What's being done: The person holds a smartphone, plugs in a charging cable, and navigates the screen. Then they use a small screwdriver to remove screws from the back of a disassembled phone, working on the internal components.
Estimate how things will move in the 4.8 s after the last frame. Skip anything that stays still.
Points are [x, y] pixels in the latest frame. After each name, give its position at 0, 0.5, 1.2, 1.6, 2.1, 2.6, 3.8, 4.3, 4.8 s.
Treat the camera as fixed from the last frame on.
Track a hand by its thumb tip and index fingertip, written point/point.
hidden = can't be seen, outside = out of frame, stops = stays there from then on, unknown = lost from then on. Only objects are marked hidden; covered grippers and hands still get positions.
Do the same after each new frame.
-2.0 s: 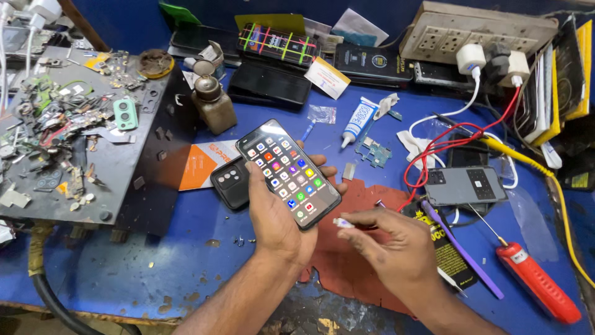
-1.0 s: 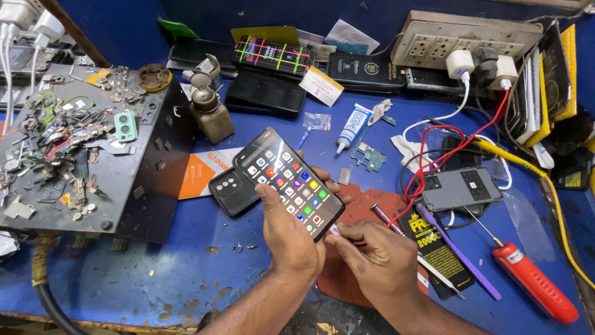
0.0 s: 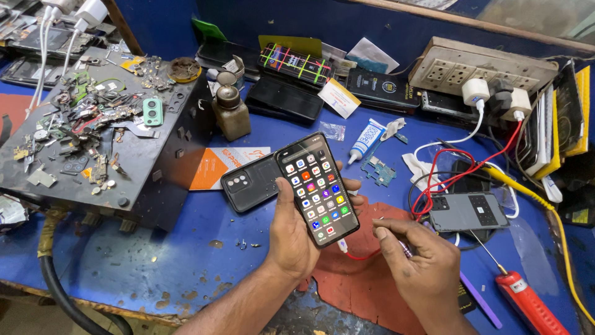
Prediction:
smartphone with open back: [317, 190] [321, 194] [321, 192] [323, 166] [304, 166] [315, 179] [304, 171] stops
left hand: [272, 178]/[336, 165] [280, 179]/[341, 167] [280, 177]/[341, 168] [287, 144]/[345, 145] [267, 157]/[322, 146] [276, 165]/[330, 157] [262, 155]/[321, 147] [265, 156]/[322, 147] [266, 157]/[321, 147]
right hand: [382, 231]/[383, 222] [385, 238]/[385, 223] [382, 235]/[382, 219] [368, 234]/[368, 223] [323, 230]/[333, 230] [334, 238]/[343, 234] [346, 239]/[338, 233] [342, 234]/[332, 234] [343, 230]/[335, 228]

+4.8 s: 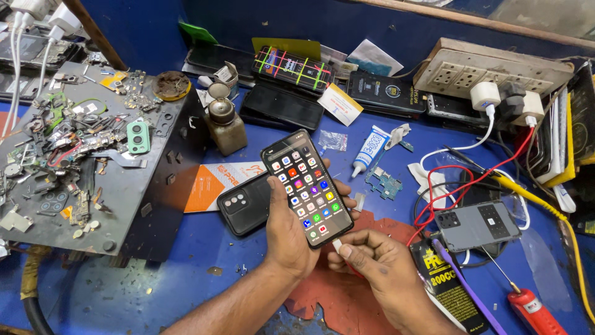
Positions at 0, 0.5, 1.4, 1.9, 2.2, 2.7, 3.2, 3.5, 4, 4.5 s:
smartphone with open back: [307, 188] [312, 193] [315, 197] [318, 200] [318, 200] [318, 202] [317, 205] [318, 204] [318, 202] [321, 207]
left hand: [265, 177]/[324, 162] [272, 184]/[329, 170] [271, 185]/[336, 171] [274, 187]/[338, 174] [274, 186]/[338, 173] [282, 187]/[331, 170] [283, 190]/[327, 175] [285, 190]/[325, 173] [285, 188]/[325, 171] [286, 192]/[330, 176]
right hand: [348, 247]/[339, 244] [347, 251]/[341, 249] [348, 258]/[343, 248] [341, 264]/[338, 254] [341, 264]/[337, 254] [341, 255]/[345, 253] [344, 255]/[340, 236] [343, 250]/[338, 229] [341, 242]/[341, 228] [348, 256]/[347, 240]

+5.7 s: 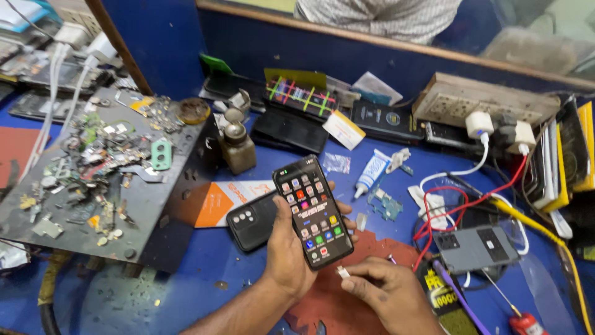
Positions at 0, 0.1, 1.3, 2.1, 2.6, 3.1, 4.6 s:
smartphone with open back: [313, 212] [313, 212] [321, 215] [354, 237] [345, 242] [352, 237] [355, 242]
left hand: [272, 197]/[330, 185] [273, 196]/[330, 186] [283, 203]/[337, 190] [328, 220]/[349, 212] [320, 206]/[321, 192] [342, 231]/[333, 187] [329, 232]/[336, 190]
right hand: [346, 282]/[345, 274] [346, 283]/[345, 278] [353, 277]/[345, 275] [378, 276]/[358, 231] [362, 290]/[354, 233] [367, 281]/[355, 235] [368, 264]/[355, 240]

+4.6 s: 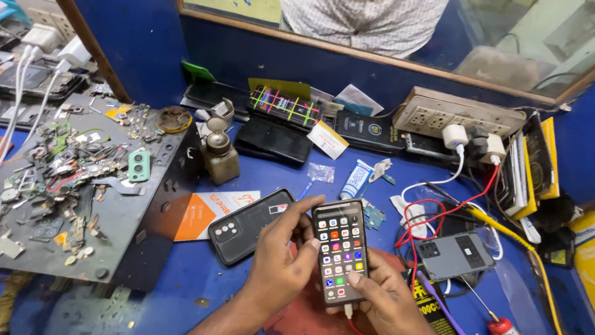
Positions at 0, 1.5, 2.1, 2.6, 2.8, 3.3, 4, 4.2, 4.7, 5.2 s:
smartphone with open back: [340, 252] [342, 251] [340, 250] [341, 251] [339, 251] [343, 249] [370, 256] [369, 254] [370, 265] [369, 262]
left hand: [314, 243]/[321, 200] [312, 238]/[321, 195] [310, 238]/[320, 195] [310, 237]/[319, 195] [308, 236]/[318, 196] [304, 231]/[316, 192] [250, 247]/[258, 223] [283, 277]/[302, 239] [284, 282]/[289, 262] [266, 306]/[276, 289]
right hand: [353, 274]/[339, 250] [350, 293]/[341, 250] [350, 275]/[338, 250] [352, 280]/[339, 248] [353, 280]/[340, 249] [386, 256]/[335, 253] [415, 260]/[362, 257] [411, 254]/[360, 256] [415, 265]/[362, 263] [413, 266]/[361, 260]

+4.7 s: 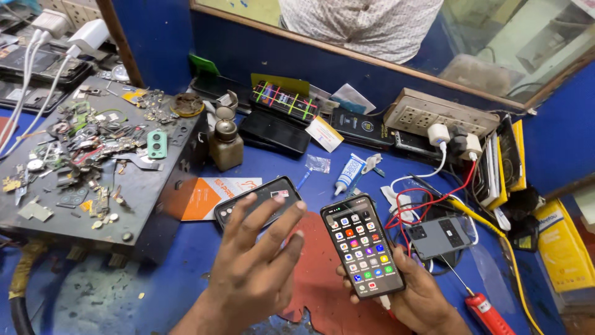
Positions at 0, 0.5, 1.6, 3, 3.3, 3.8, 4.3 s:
smartphone with open back: [363, 247] [362, 244] [330, 299] [321, 294] [321, 295] [319, 294] [316, 294]
small purple screwdriver: hidden hidden [378, 267] [420, 239] [353, 210] [314, 196] [336, 246]
left hand: [289, 253]/[295, 234] [273, 275]/[282, 259] [310, 331]/[310, 257] [290, 319]/[288, 253] [294, 319]/[289, 253] [266, 285]/[261, 254] [293, 281]/[284, 257]
right hand: [403, 245]/[355, 246] [401, 246]/[354, 243] [337, 334]/[339, 269] [419, 242]/[434, 231] [349, 216]/[366, 197] [309, 202]/[319, 184] [340, 249]/[349, 226]

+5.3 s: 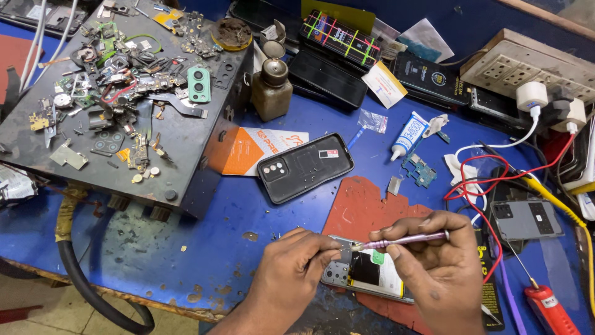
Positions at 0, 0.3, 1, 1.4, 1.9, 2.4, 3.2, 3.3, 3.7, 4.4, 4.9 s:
small purple screwdriver: [402, 241] [407, 243] [402, 247] [400, 247] [388, 248] [384, 247] [373, 216] [371, 216] [369, 217] [375, 224] hidden
left hand: [337, 254]/[334, 248] [333, 256]/[329, 249] [339, 262]/[335, 255] [336, 262]/[334, 257] [316, 263]/[315, 260] [318, 263]/[316, 260] [324, 272]/[323, 267] stops
right hand: [396, 247]/[422, 226] [401, 251]/[428, 230] [395, 255]/[422, 234] [394, 256]/[420, 234] [381, 257]/[401, 238] [376, 256]/[393, 239] [373, 212]/[379, 200] [372, 211]/[377, 200] [369, 213]/[376, 203] [366, 225]/[381, 210] [355, 248]/[358, 231]

